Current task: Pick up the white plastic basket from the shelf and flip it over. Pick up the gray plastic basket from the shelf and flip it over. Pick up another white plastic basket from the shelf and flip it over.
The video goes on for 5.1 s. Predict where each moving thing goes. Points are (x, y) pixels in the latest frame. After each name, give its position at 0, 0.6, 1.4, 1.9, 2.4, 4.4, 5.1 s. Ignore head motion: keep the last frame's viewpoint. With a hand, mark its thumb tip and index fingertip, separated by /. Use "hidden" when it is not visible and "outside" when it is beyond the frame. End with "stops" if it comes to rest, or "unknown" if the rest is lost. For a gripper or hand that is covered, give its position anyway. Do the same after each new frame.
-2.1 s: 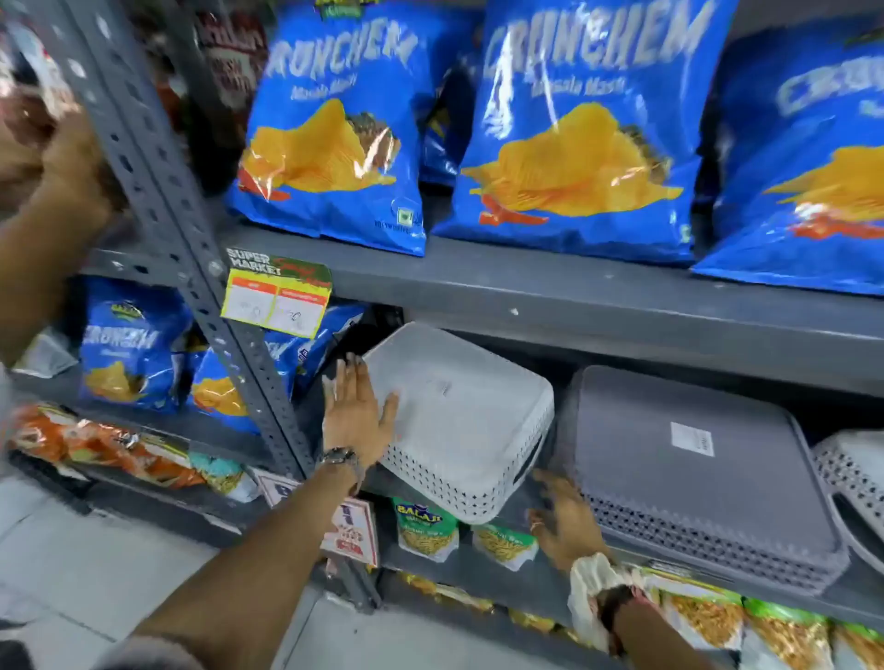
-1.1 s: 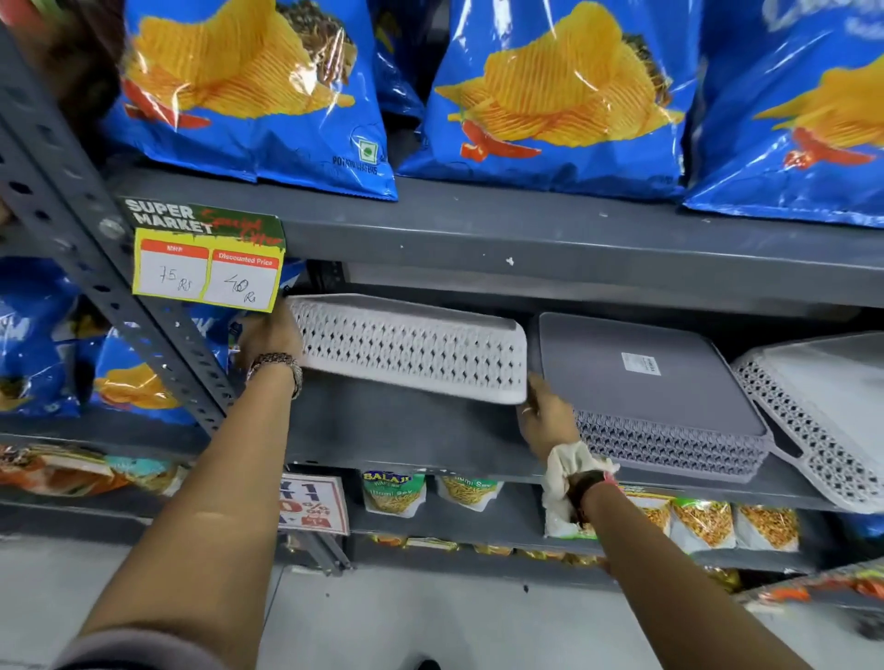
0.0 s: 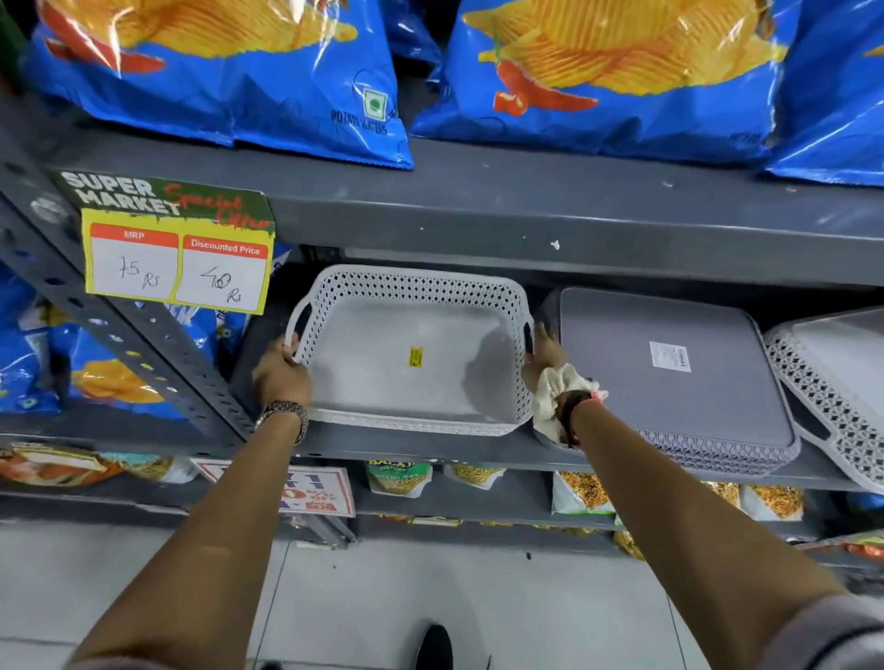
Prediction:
gray perforated plastic basket: (670, 376) (650, 375) (683, 394) (713, 352) (661, 385) (675, 375) (675, 375)
white perforated plastic basket: (843, 390) (843, 390) (843, 390) (843, 390) (843, 390) outside outside
left hand: (285, 361)/(294, 346) (576, 382)/(566, 352) (565, 394)/(567, 396) (608, 339)/(601, 328) (582, 348)/(568, 324) outside (809, 388)/(791, 369)
right hand: (530, 361)/(542, 325) (764, 379)/(772, 353) outside/(834, 399) outside/(880, 344) (801, 372)/(777, 359) outside outside

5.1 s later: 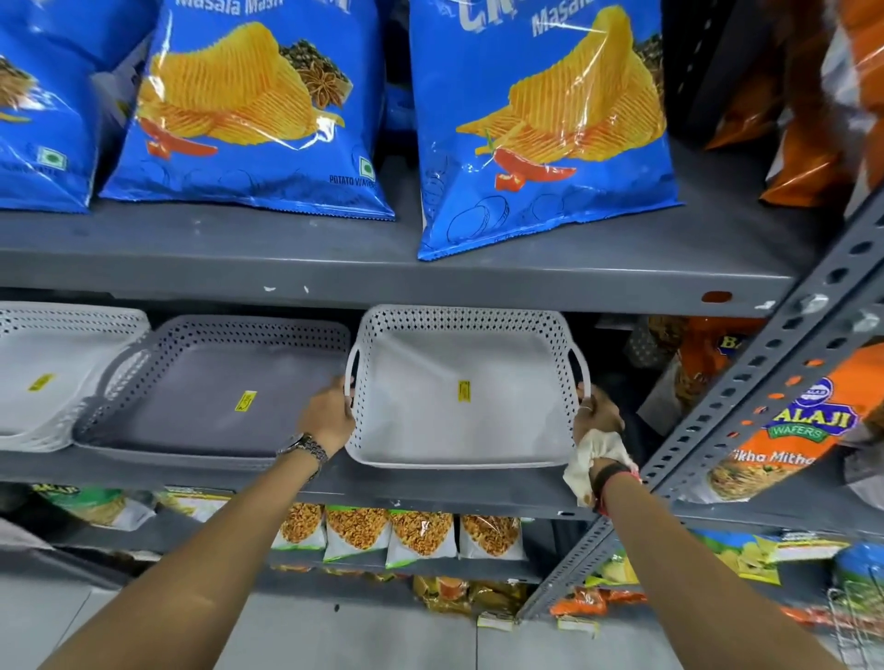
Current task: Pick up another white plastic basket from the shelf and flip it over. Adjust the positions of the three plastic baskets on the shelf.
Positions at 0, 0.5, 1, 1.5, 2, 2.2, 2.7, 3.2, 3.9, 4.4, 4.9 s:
white perforated plastic basket: (39, 378) (39, 378) (39, 378) (1, 373) outside stops
gray perforated plastic basket: (228, 391) (228, 391) (228, 391) (228, 391) (221, 392) (221, 392) (224, 392) (227, 381) (216, 396) (211, 404) (208, 406)
white perforated plastic basket: (464, 388) (459, 401) (467, 401) (448, 400) (446, 407) stops
left hand: (339, 402)/(343, 385) (335, 401)/(351, 370) (156, 381)/(174, 368) (73, 371)/(87, 372) (117, 379)/(126, 384) (114, 372)/(123, 379) (114, 373)/(120, 365) (118, 362)/(126, 378) (102, 383)/(108, 392) (92, 390)/(99, 399) (91, 389)/(98, 398)
right hand: (592, 399)/(585, 387) (585, 416)/(575, 403) (535, 401)/(560, 378) (324, 393)/(361, 383) (332, 408)/(340, 395) (332, 401)/(351, 386) (331, 397)/(347, 401) (332, 392)/(345, 389) (328, 412)/(338, 405) (323, 419)/(335, 415) (321, 420)/(325, 419)

